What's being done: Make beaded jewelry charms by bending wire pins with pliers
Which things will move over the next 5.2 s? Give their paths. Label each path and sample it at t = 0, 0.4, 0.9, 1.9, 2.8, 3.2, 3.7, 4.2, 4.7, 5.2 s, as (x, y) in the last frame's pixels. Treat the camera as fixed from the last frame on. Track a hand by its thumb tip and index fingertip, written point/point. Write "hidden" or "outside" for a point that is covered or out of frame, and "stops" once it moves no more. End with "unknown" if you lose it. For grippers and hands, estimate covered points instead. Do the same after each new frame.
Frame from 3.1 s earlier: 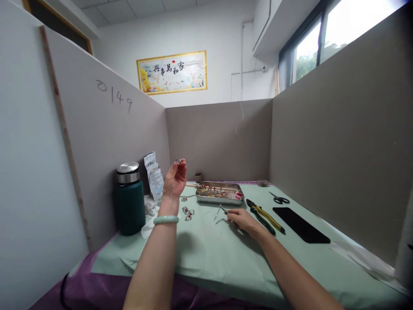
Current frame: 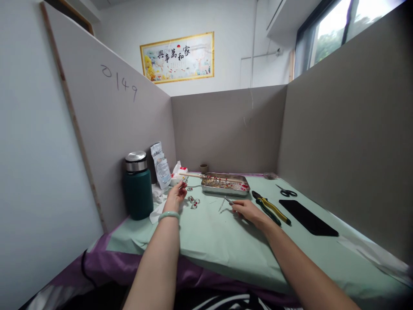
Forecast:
small jewelry pliers: (231, 203) (231, 204) (230, 203) (231, 203) (231, 203) (230, 203) (234, 199) (231, 188) (232, 196) (233, 197)
small beaded charm: (185, 182) (177, 176) (182, 170) hidden (192, 190) stops
thin wire pin: (221, 205) (221, 205) (221, 205) (221, 205) (221, 205) (221, 205) (228, 196) (221, 182) (223, 187) (223, 189)
left hand: (183, 181)/(182, 182) (176, 176)/(177, 177) (179, 170)/(181, 170) unknown
right hand: (233, 207)/(232, 211) (233, 207)/(232, 212) (233, 207)/(233, 213) (233, 208)/(232, 212) (233, 208)/(233, 213) (233, 208)/(232, 212) (233, 202)/(229, 205) (229, 192)/(223, 187) (231, 198)/(226, 193) (232, 200)/(226, 194)

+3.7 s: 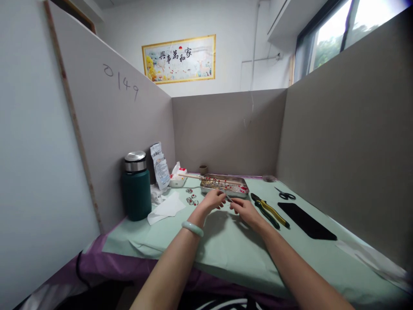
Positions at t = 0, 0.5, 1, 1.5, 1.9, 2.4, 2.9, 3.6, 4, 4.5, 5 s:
small jewelry pliers: (232, 201) (229, 190) (230, 198) (231, 199) (230, 200) (230, 199) (230, 200) (230, 198) (229, 199) (230, 200) (233, 198)
thin wire pin: (226, 198) (220, 184) (221, 189) (222, 191) (222, 194) (222, 194) (221, 193) (221, 193) (216, 190) (220, 186) (222, 185)
left hand: (225, 196)/(225, 201) (222, 183)/(222, 184) (223, 189)/(221, 191) (222, 193)/(221, 192) (223, 196)/(223, 197) (222, 195)/(222, 195) (221, 195)/(221, 196) (223, 192)/(221, 195) (211, 185)/(209, 187) (215, 183)/(212, 184) (220, 186)/(215, 187)
right hand: (231, 204)/(227, 207) (228, 194)/(221, 188) (229, 200)/(224, 195) (230, 202)/(224, 196) (229, 204)/(224, 199) (229, 203)/(224, 198) (230, 204)/(223, 202) (230, 202)/(224, 198) (229, 204)/(225, 198) (230, 200)/(224, 198) (232, 198)/(227, 196)

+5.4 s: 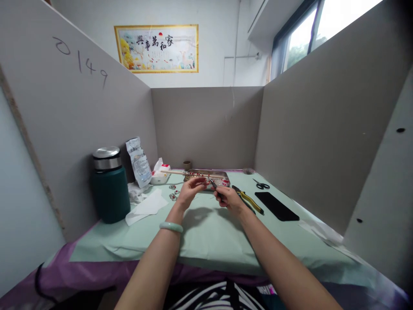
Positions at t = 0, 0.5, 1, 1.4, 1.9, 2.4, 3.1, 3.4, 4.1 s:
small jewelry pliers: (216, 189) (216, 187) (212, 193) (216, 188) (211, 196) (211, 197) (211, 195) stops
thin wire pin: (206, 179) (209, 181) (204, 186) stops
left hand: (206, 186)/(205, 180) (205, 189)/(209, 181) (206, 187)/(205, 193) (203, 188)/(204, 189) (202, 192)/(201, 194) (203, 193)/(201, 196) (205, 190)/(205, 194) stops
right hand: (216, 189)/(212, 189) (216, 191)/(211, 191) (212, 196)/(207, 191) (212, 192)/(209, 186) (211, 200)/(207, 197) (211, 201)/(206, 199) (211, 199)/(206, 196) stops

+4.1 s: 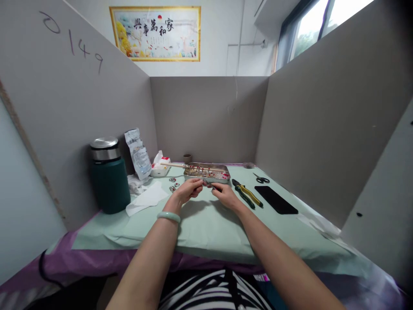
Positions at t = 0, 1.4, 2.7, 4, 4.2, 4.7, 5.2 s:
left hand: (206, 181)/(206, 186) (204, 180)/(203, 185) (206, 181)/(204, 183) (202, 181)/(204, 183) (200, 181)/(203, 182) (199, 187)/(202, 184) (207, 180)/(205, 184)

